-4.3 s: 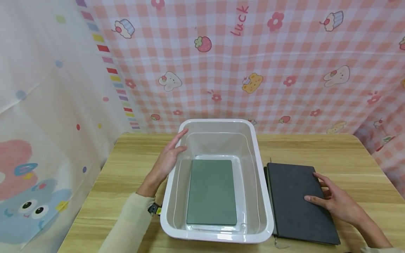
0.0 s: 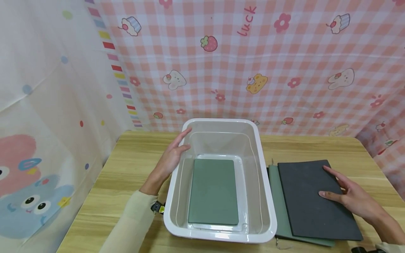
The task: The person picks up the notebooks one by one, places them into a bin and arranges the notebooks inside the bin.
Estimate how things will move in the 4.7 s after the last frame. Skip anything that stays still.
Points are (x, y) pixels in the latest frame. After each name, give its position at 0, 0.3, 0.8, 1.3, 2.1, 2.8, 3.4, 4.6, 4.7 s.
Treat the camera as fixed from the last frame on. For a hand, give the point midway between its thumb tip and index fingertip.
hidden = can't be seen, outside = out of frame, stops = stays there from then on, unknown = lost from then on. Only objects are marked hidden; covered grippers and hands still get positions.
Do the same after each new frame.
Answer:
dark gray notebook: (315, 197) (315, 197) (315, 197) (316, 196) (316, 193) (316, 187) (316, 185) (318, 177) (318, 177)
right hand: (314, 176) (313, 175) (313, 174) (315, 169) (317, 166) (320, 159) (320, 157) (323, 149) (323, 149)

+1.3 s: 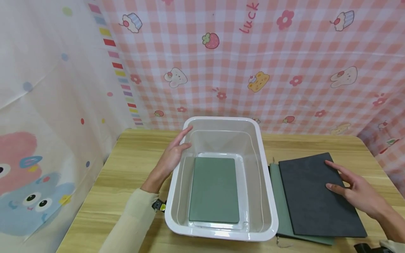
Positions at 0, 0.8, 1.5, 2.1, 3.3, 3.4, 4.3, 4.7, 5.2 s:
dark gray notebook: (317, 195) (317, 192) (318, 186) (318, 184) (319, 176) (319, 176) (320, 172) (322, 169) (323, 165)
right hand: (317, 168) (319, 165) (321, 158) (322, 156) (325, 148) (325, 148) (328, 142) (330, 140) (333, 138)

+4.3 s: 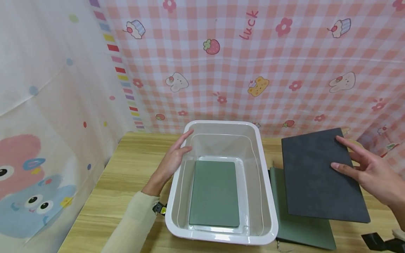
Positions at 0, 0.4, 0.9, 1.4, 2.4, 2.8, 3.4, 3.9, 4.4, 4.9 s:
dark gray notebook: (320, 175) (321, 172) (323, 169) (322, 164) (318, 152) (307, 147) (296, 144) (288, 141) (283, 140) (276, 139)
right hand: (327, 146) (329, 144) (332, 141) (333, 137) (332, 124) (321, 120) (307, 117) (299, 113) (293, 111) (284, 109)

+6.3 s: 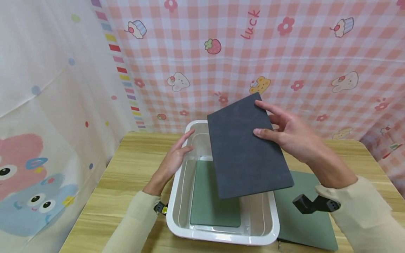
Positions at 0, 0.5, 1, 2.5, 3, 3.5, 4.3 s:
dark gray notebook: (244, 146) (235, 151) (229, 156) (213, 164) (210, 166) (209, 168) (208, 176)
right hand: (250, 116) (240, 121) (233, 127) (219, 134) (217, 136) (215, 138) (213, 146)

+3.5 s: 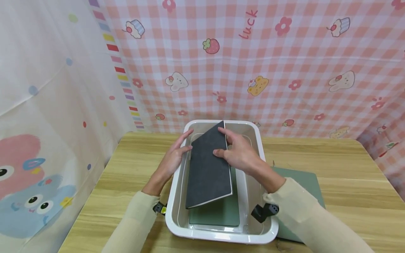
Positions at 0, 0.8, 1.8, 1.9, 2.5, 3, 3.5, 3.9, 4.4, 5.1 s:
dark gray notebook: (208, 167) (207, 175) (206, 180) (206, 180) (207, 184) (207, 186) (206, 187) (206, 187) (209, 188) (210, 188)
right hand: (214, 138) (212, 146) (210, 153) (210, 153) (210, 158) (209, 163) stops

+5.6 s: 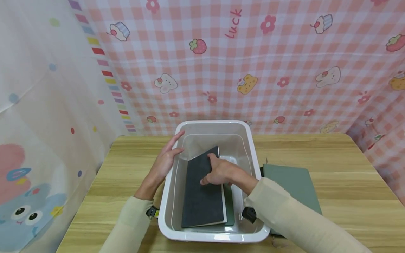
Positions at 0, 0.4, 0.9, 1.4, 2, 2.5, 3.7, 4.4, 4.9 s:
right hand: (204, 165) (205, 165) (206, 166) (207, 165) (207, 164) (209, 165) (203, 158) (225, 144) (271, 146)

